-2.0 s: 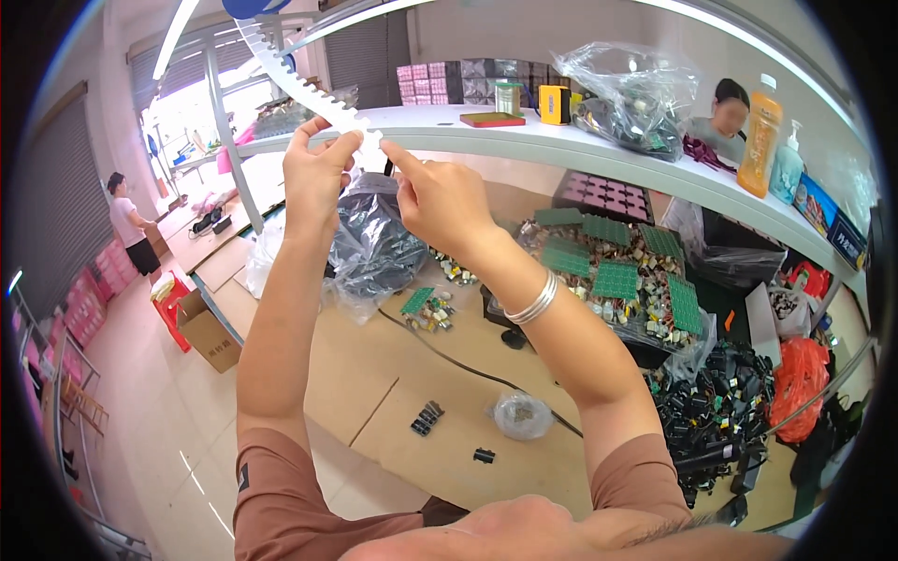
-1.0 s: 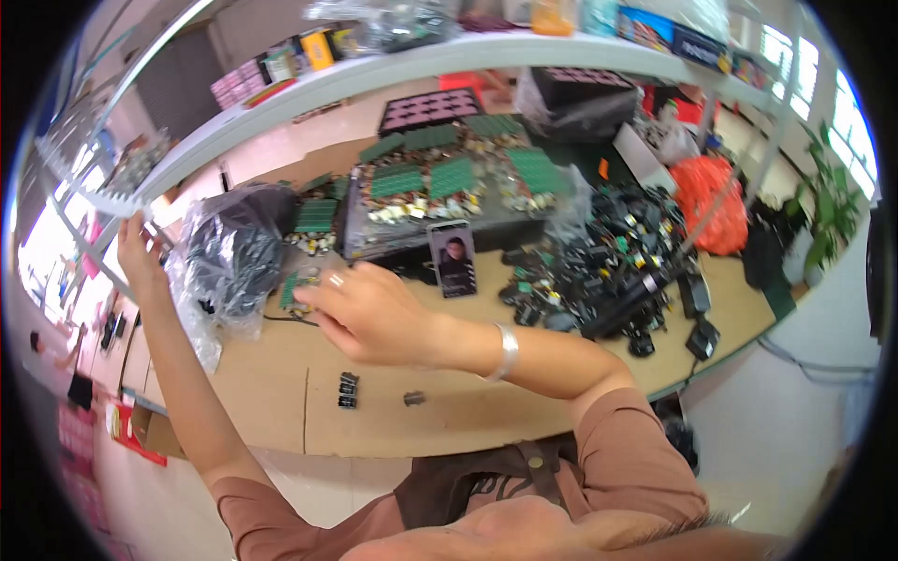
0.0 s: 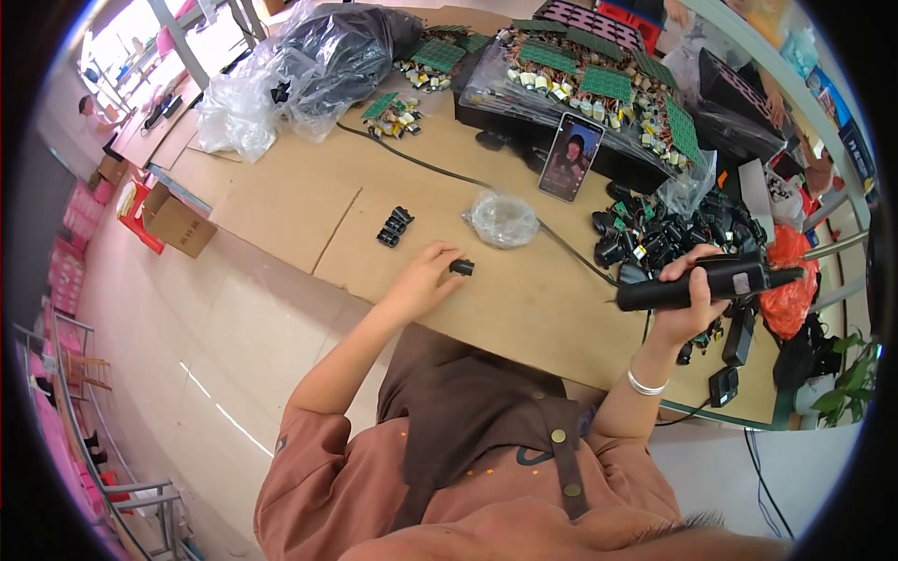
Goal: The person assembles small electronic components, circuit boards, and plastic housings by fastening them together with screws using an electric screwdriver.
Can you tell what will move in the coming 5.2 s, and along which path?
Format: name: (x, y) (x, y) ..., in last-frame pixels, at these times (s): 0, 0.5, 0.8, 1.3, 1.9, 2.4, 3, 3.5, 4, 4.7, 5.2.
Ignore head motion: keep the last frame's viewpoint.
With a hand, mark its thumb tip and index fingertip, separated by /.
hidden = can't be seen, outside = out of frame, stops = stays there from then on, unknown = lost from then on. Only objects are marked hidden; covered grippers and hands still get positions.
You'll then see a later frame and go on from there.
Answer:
black electric screwdriver: (695, 285) (673, 271) (667, 271) (675, 267) (691, 283) (705, 298) stops
round black plastic housing: (490, 140) (490, 140) (496, 145) (536, 302) (532, 310) stops
small green circuit board with wired components: hidden hidden hidden hidden hidden hidden hidden hidden hidden (430, 116) (474, 140)
left hand: (457, 278)/(460, 260) (475, 185)/(474, 161) (495, 154)/(491, 136) (508, 301)/(535, 285) (500, 321)/(528, 305) (556, 266)/(556, 234) (357, 170)/(355, 146) (379, 126)/(366, 115) (382, 109)/(387, 118) (365, 102)/(356, 96) (454, 153)/(452, 136)
right hand: (700, 270)/(713, 245) (675, 251)/(692, 237) (682, 257)/(705, 237) (689, 244)/(704, 246) (686, 282)/(739, 302) (250, 227)/(256, 217) (354, 170)/(350, 151) (453, 168)/(443, 163) (413, 120)/(419, 112) (438, 100)/(434, 101) (496, 127)/(489, 124)

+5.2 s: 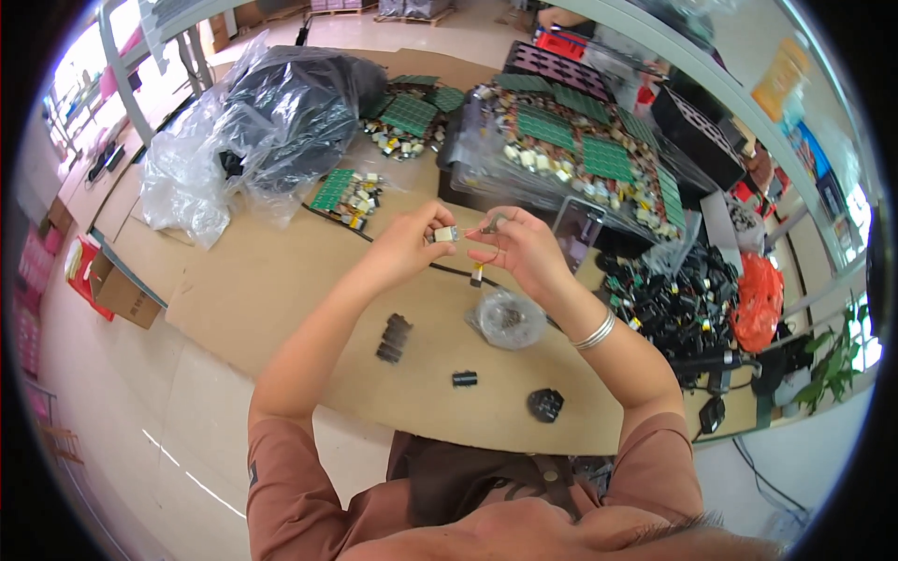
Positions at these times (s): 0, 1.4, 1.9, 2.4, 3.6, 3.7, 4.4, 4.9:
round black plastic housing: (544, 404) (542, 406) (541, 405) (540, 404) (525, 409) stops
small black plastic cover: (464, 379) (464, 379) (464, 379) (464, 379) (460, 375) (459, 373) (558, 403) (542, 397)
small green circuit board with wired components: (474, 236) hidden hidden hidden hidden hidden (563, 422) (563, 422)
left hand: (453, 252)/(447, 230) (542, 424)/(546, 388) (541, 425)/(544, 387) (531, 401)/(533, 384) (451, 386)/(445, 366) (455, 384)/(449, 365) (514, 411)/(513, 403) (512, 404)/(511, 397)
right hand: (499, 221)/(490, 216) (550, 414)/(555, 399) (553, 417)/(552, 400) (555, 421)/(552, 409) (545, 434)/(544, 425) (541, 433)/(539, 423) (561, 415)/(567, 396) (548, 408)/(553, 390)

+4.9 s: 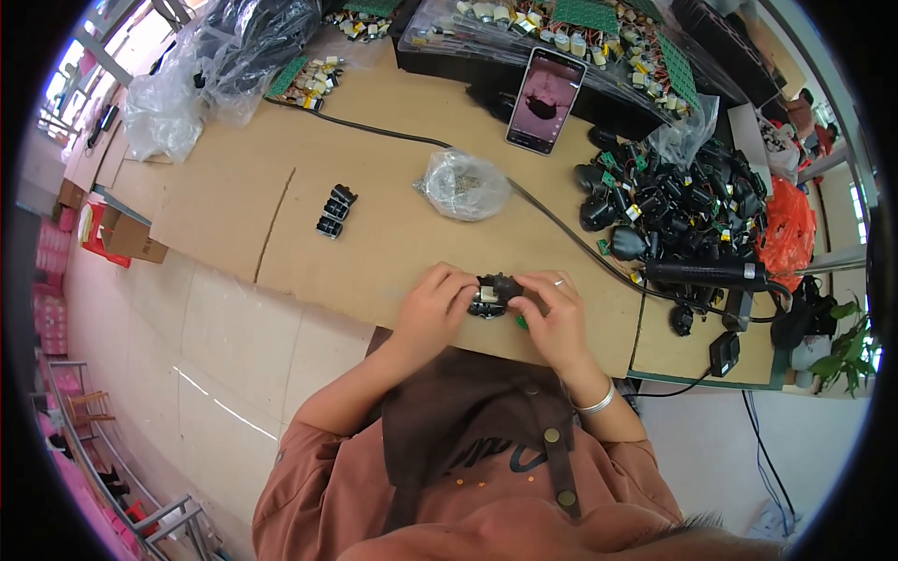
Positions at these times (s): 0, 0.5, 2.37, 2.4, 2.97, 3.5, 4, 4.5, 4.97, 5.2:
black electric screwdriver: (704, 273) (704, 273) (704, 273) (704, 273) (704, 273) (742, 283) (694, 262) (677, 289) (664, 299) (659, 296)
left hand: (471, 293)/(471, 285) (472, 308)/(471, 291) (455, 187)/(455, 180) (459, 188)/(458, 182) (460, 180)/(456, 177) (471, 187)/(469, 176) (509, 255)/(518, 255) (516, 271)/(529, 277) (509, 269)/(523, 279) (508, 271)/(521, 278)
right hand: (516, 303)/(521, 280) (518, 302)/(523, 280) (496, 211)/(482, 200) (498, 214)/(483, 202) (690, 301)/(730, 293) (769, 295)/(776, 253) (753, 282)/(740, 182) (738, 303)/(727, 205) (725, 327)/(729, 212) (723, 325)/(727, 206)

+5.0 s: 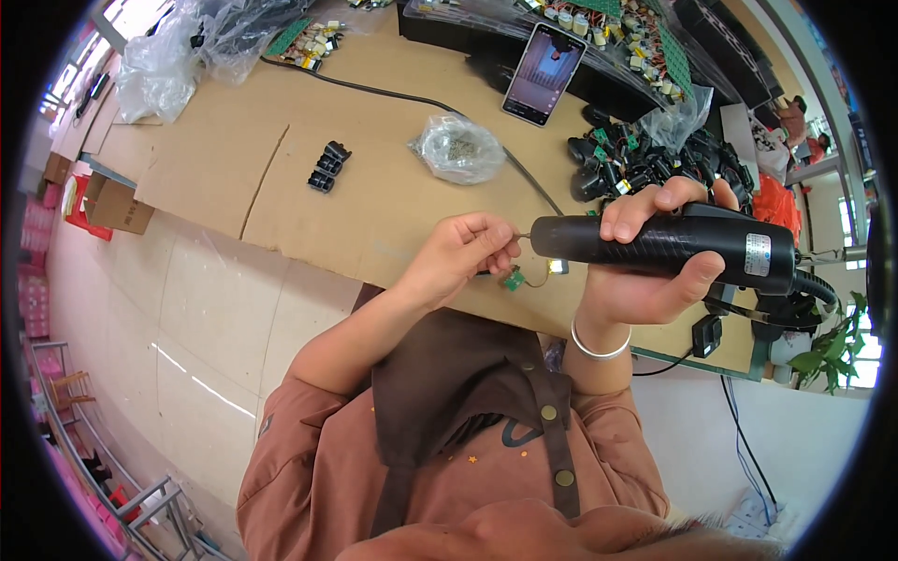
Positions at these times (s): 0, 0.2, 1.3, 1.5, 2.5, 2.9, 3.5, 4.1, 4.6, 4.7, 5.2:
black electric screwdriver: (664, 245) (658, 242) (548, 206) (537, 198) (520, 198) (576, 221) (652, 262) (649, 280) (634, 279) (627, 280) (601, 274)
left hand: (503, 226)/(516, 237) (502, 228)/(514, 236) (489, 289)/(479, 264) (488, 288)/(481, 264) (490, 287)/(484, 265) (490, 284)/(483, 258) (465, 157)/(462, 152) (505, 254)/(501, 246) (501, 258)/(506, 261) (498, 256)/(504, 262) (473, 249)/(484, 235)
right hand: (723, 273)/(722, 175) (721, 271)/(719, 169) (580, 239)/(613, 175) (576, 238)/(607, 172) (561, 233)/(570, 199) (624, 234)/(622, 186) (680, 255)/(677, 215) (705, 305)/(707, 233) (693, 309)/(697, 231) (690, 311)/(695, 232) (681, 311)/(674, 228)

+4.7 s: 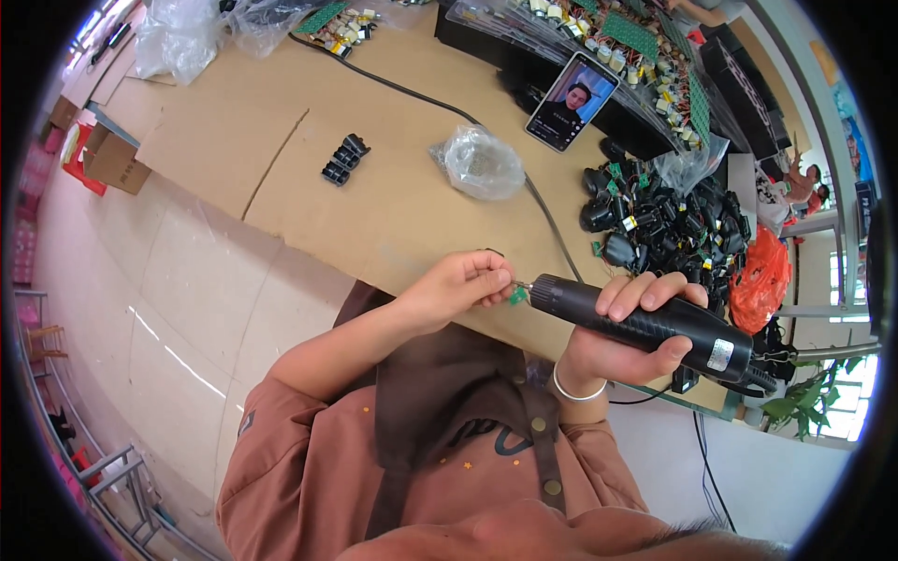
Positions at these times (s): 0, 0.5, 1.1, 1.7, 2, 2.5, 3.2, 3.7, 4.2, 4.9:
black electric screwdriver: (641, 321) (621, 314) (543, 271) (533, 270) (524, 271) (517, 264) (652, 377) (680, 357) (666, 321) (693, 299)
round black plastic housing: hidden (490, 272) (494, 272) (498, 275) (500, 276) (499, 278) (567, 222) (702, 227) hidden hidden
green circuit board panel with wired components: (323, 18) (323, 18) (323, 18) (323, 18) (323, 18) (323, 18) (323, 18) (323, 18) (323, 18) (352, 35)
left hand: (508, 276)/(512, 282) (485, 266)/(495, 253) (478, 296)/(489, 264) (478, 300)/(489, 265) (478, 299)/(489, 266) (477, 302)/(488, 267) (596, 267)/(618, 220) (702, 255)/(711, 231) (444, 68)/(445, 56) (343, 30)/(349, 31)
right hand: (689, 354)/(702, 282) (683, 354)/(686, 277) (573, 306)/(602, 243) (575, 301)/(592, 237) (567, 304)/(579, 250) (546, 298)/(560, 256) (626, 384)/(638, 339) (681, 361)/(685, 312) (670, 320)/(693, 295) (482, 151)/(479, 138)

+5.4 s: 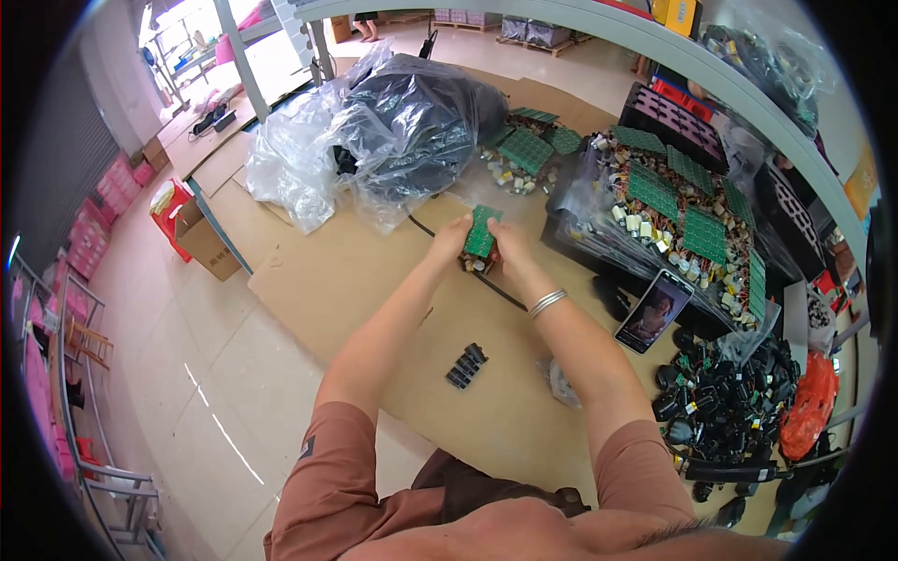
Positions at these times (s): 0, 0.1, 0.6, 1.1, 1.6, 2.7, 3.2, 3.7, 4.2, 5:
green circuit board panel with wired components: (483, 233) (484, 226) (490, 220) (487, 220) (478, 202) (446, 209) stops
narrow green circuit board strip with wired components: hidden hidden hidden hidden (497, 229) (494, 242) (488, 247) (483, 248) (486, 248) (487, 241)
left hand: (470, 217)/(478, 228) (471, 211)/(481, 223) (480, 206)/(487, 218) (477, 205)/(482, 215) (474, 190)/(473, 209) (494, 246)/(495, 241) (494, 234)/(499, 238) (487, 231)/(492, 232) (485, 236)/(487, 239) (485, 229)/(485, 231)
right hand: (489, 219)/(487, 228) (493, 213)/(493, 221) (500, 214)/(501, 214) (503, 207)/(502, 211) (507, 218)/(507, 221) (513, 229)/(510, 237) (521, 222)/(514, 233) (508, 227)/(501, 233) (500, 233)/(497, 238) (495, 230)/(493, 237)

